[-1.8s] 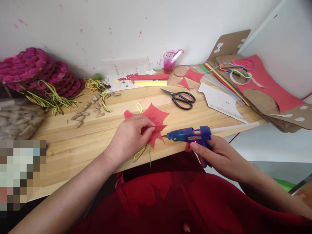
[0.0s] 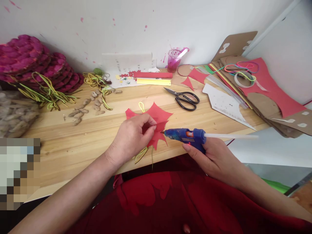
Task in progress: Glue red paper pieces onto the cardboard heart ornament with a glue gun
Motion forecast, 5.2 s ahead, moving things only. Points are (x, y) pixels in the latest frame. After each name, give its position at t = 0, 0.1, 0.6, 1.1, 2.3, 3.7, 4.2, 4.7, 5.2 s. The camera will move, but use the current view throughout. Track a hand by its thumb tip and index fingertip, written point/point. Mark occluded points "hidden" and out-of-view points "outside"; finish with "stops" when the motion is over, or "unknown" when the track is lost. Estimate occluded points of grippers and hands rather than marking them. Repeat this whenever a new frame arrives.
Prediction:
blue hot glue gun: (189, 136) (188, 138) (186, 139) (186, 137) (191, 114) (171, 109) (176, 108) (176, 108) (178, 107)
small red paper piece: (159, 125) (159, 125) (160, 126) (160, 127) (158, 135) (157, 133) hidden hidden hidden
left hand: (152, 127)/(155, 128) (152, 127)/(155, 128) (152, 128)/(155, 129) (152, 128)/(155, 129) (148, 140)/(162, 131) (145, 150)/(168, 135) (145, 148)/(156, 130) (137, 119)/(139, 107) (137, 119)/(146, 102)
right hand: (184, 144)/(193, 155) (183, 146)/(191, 156) (180, 147)/(185, 155) (181, 145)/(185, 150) (190, 114)/(180, 121) (168, 110)/(164, 117) (170, 110)/(166, 114) (172, 108)/(167, 113) (174, 107)/(169, 116)

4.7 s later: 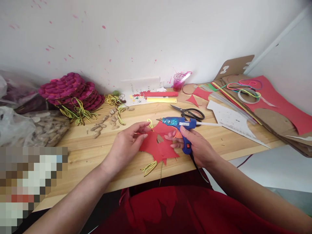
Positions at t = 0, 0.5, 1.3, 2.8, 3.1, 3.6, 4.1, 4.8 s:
blue hot glue gun: (182, 125) (184, 124) (196, 125) (203, 124) (202, 123) (202, 123) (206, 123) (229, 120)
left hand: (146, 135)/(149, 124) (147, 134)/(155, 119) (153, 125)/(149, 123) (154, 110)/(150, 102) (154, 113)/(150, 105) (153, 113)/(149, 103) (159, 106)/(154, 104) (187, 101)/(187, 100)
right hand: (177, 125)/(174, 129) (180, 125)/(175, 132) (193, 125)/(185, 130) (201, 124)/(192, 131) (201, 125)/(192, 132) (201, 124)/(193, 132) (205, 123)/(196, 131) (227, 121)/(216, 126)

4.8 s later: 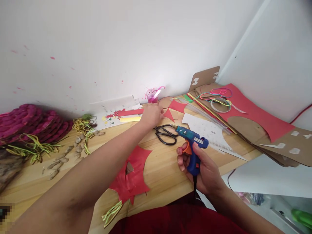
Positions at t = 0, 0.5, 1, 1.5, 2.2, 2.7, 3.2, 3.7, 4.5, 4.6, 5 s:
blue hot glue gun: (195, 140) (194, 142) (190, 143) (187, 147) (186, 146) (185, 146) (184, 146) (184, 146) (181, 146) stops
red paper triangle: (168, 115) (167, 112) (124, 167) (123, 174) (124, 174) (126, 174) (120, 180) (124, 177) stops
left hand: (163, 116)/(163, 115) (161, 112)/(161, 112) (117, 169)/(117, 168) (121, 175)/(117, 174) (124, 175)/(119, 176) (123, 175)/(119, 176) (115, 175)/(115, 182) (113, 176)/(124, 170) (117, 175)/(122, 168) (118, 175)/(122, 170) (119, 174)/(121, 170)
right hand: (192, 142)/(184, 148) (194, 142)/(185, 148) (188, 148)/(181, 149) (183, 151)/(178, 150) (182, 150)/(177, 151) (181, 151)/(176, 152) (180, 151)/(176, 152) (180, 151)/(176, 152) (176, 151)/(173, 152) stops

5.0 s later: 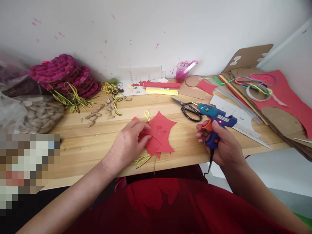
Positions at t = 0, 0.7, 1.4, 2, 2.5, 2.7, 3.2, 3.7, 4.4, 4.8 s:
blue hot glue gun: (218, 118) (216, 119) (173, 116) (168, 119) (171, 118) (189, 115) (208, 134) (183, 132) (179, 128) (177, 127)
red paper triangle: (156, 134) (158, 133) (156, 131) (152, 131) (155, 132) (157, 133) (155, 129) (156, 123) (155, 120) (154, 118)
left hand: (148, 134)/(150, 131) (151, 135)/(151, 139) (151, 138)/(153, 141) (143, 140)/(147, 136) (147, 142)/(150, 140) (147, 142)/(150, 140) (149, 134)/(151, 136) (147, 130)/(148, 132) (147, 126)/(146, 129) (146, 124)/(146, 126)
right hand: (211, 121)/(203, 124) (209, 121)/(201, 124) (164, 122)/(164, 124) (161, 125)/(159, 124) (164, 122)/(163, 124) (180, 122)/(177, 125) (204, 138)/(197, 150) (178, 139)/(188, 148) (173, 135)/(183, 143) (172, 134)/(182, 143)

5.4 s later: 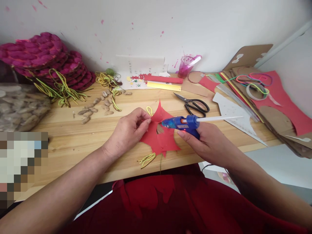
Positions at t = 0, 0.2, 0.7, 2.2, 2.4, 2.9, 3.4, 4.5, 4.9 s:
blue hot glue gun: (183, 124) (184, 124) (186, 126) (181, 125) (183, 128) (182, 129) (181, 133) stops
left hand: (150, 120)/(148, 122) (149, 121)/(149, 123) (149, 121)/(148, 122) (149, 121)/(149, 123) (148, 121)/(148, 122) (149, 124)/(151, 124) (150, 125)/(151, 125) stops
right hand: (178, 131)/(190, 140) (179, 132)/(190, 141) (181, 133)/(189, 141) (177, 132)/(188, 142) (178, 135)/(188, 144) (177, 137)/(189, 147) (177, 141)/(193, 151) (178, 144)/(193, 155) (178, 143)/(192, 155)

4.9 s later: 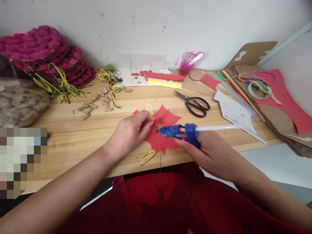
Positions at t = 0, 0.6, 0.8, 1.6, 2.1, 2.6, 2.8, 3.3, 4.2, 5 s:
blue hot glue gun: (182, 132) (181, 128) (182, 129) (192, 132) (190, 129) (206, 120) (205, 114) (192, 116) (193, 116) (190, 117)
red paper triangle: (161, 116) (161, 116) (161, 116) (161, 116) (161, 116) (162, 117) (162, 123) stops
left hand: (151, 124)/(151, 124) (151, 123)/(152, 124) (151, 123)/(152, 123) (150, 124)/(152, 124) (151, 124)/(152, 124) (150, 126)/(153, 128) (148, 133)/(156, 130) (150, 137)/(156, 134) (147, 135)/(158, 130) (150, 134)/(157, 129)
right hand: (178, 141)/(192, 152) (176, 135)/(190, 145) (178, 137)/(189, 147) (187, 138)/(198, 150) (185, 135)/(200, 147) (199, 124)/(194, 135) (200, 116)/(193, 123) (187, 118)/(178, 124) (188, 119)/(179, 125) (184, 119)/(179, 127)

